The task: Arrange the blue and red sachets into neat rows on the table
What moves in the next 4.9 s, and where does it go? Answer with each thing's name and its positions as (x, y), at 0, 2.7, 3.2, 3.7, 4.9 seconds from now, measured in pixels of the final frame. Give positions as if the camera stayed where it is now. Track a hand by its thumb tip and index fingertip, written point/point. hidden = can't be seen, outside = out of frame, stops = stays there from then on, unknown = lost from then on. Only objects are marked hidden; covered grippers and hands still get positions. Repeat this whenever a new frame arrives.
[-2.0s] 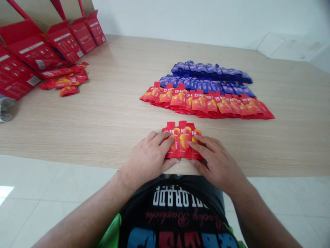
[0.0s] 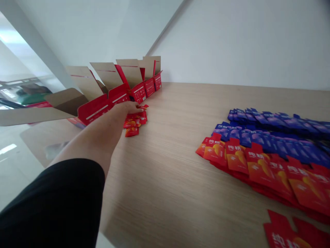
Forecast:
pile of loose red sachets: (136, 119) (161, 168) (173, 176) stops
red mango sachet: hidden hidden hidden (184, 157) (252, 246)
red mango sachet: hidden hidden hidden (169, 133) (227, 202)
left hand: (146, 111)/(139, 107) (158, 159)/(158, 145) (154, 143)/(153, 140) (188, 144)/(178, 131) (270, 237)/(234, 201)

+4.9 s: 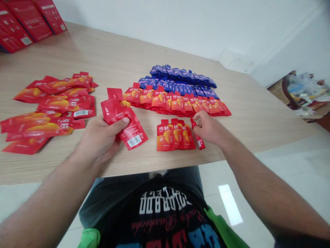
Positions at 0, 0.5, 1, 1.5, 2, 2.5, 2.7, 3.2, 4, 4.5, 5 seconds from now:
red mango sachet: (198, 134) (195, 135) (205, 135) (193, 134) (199, 133) stops
red mango sachet: (131, 131) (146, 140) (147, 140) (147, 139) (175, 138) (176, 140) (190, 132) (210, 134) (202, 134) stops
red mango sachet: (113, 112) (129, 119) (132, 121) (132, 120) (161, 119) (162, 120) (157, 124) (131, 125) (131, 127) (132, 128) (183, 141)
left hand: (135, 120)/(125, 115) (152, 127)/(142, 123) (153, 130)/(141, 125) (154, 130)/(142, 125) (181, 125)/(173, 121) (179, 121)/(174, 122) (172, 120)/(165, 121) (144, 125)/(139, 123) (145, 130)/(138, 125) (143, 128)/(137, 125) (192, 143)/(188, 137)
right hand: (193, 129)/(193, 121) (198, 131)/(199, 126) (204, 142)/(201, 135) (199, 138)/(195, 128) (180, 142)/(182, 145) (184, 141)/(186, 149) (203, 137)/(201, 144) (211, 143)/(213, 143) (203, 142)/(202, 132) (205, 141)/(204, 129) (186, 149)/(185, 150)

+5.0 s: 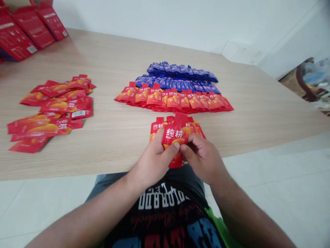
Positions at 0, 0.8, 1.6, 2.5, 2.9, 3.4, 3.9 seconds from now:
group of three red sachets: (162, 128) (162, 128) (174, 131) (181, 126) stops
red mango sachet: (175, 138) (208, 130) (201, 127) hidden hidden hidden hidden
left hand: (183, 141)/(181, 134) (160, 149)/(162, 139) (176, 150)/(172, 128) (181, 139)/(180, 123) stops
right hand: (177, 146)/(178, 147) (209, 127)/(206, 129) (187, 151)/(189, 127) (190, 143)/(192, 124) (192, 144)/(193, 123) (194, 147)/(191, 132) (195, 147)/(192, 135)

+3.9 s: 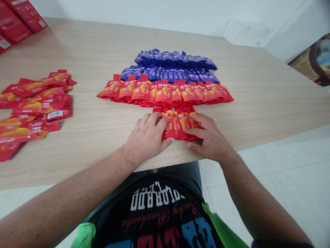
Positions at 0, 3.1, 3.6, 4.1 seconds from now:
left hand: (171, 138)/(167, 120) (45, 135)/(26, 126) (48, 137)/(40, 124) (33, 127)/(24, 129)

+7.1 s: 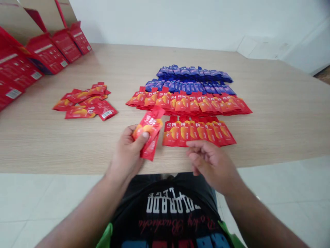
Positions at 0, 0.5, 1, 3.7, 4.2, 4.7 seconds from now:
red mango sachet: (148, 126) (178, 147) hidden (233, 132) stops
red mango sachet: (150, 147) (164, 134) (136, 132) (163, 133) stops
red mango sachet: (105, 110) (105, 110) (105, 110) (105, 106) (121, 114) (142, 124)
left hand: (149, 131)/(141, 129) (152, 132)/(151, 139) (129, 125)/(126, 126) (106, 113)/(105, 115) unknown
right hand: (191, 151)/(189, 145) (180, 145)/(185, 152) unknown

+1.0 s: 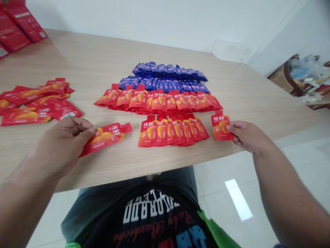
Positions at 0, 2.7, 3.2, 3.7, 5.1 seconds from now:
red mango sachet: (105, 137) (138, 135) stops
red mango sachet: (67, 111) (65, 109) (87, 117) (113, 127) (135, 135)
left hand: (97, 130)/(93, 131) (68, 117)/(68, 119) unknown

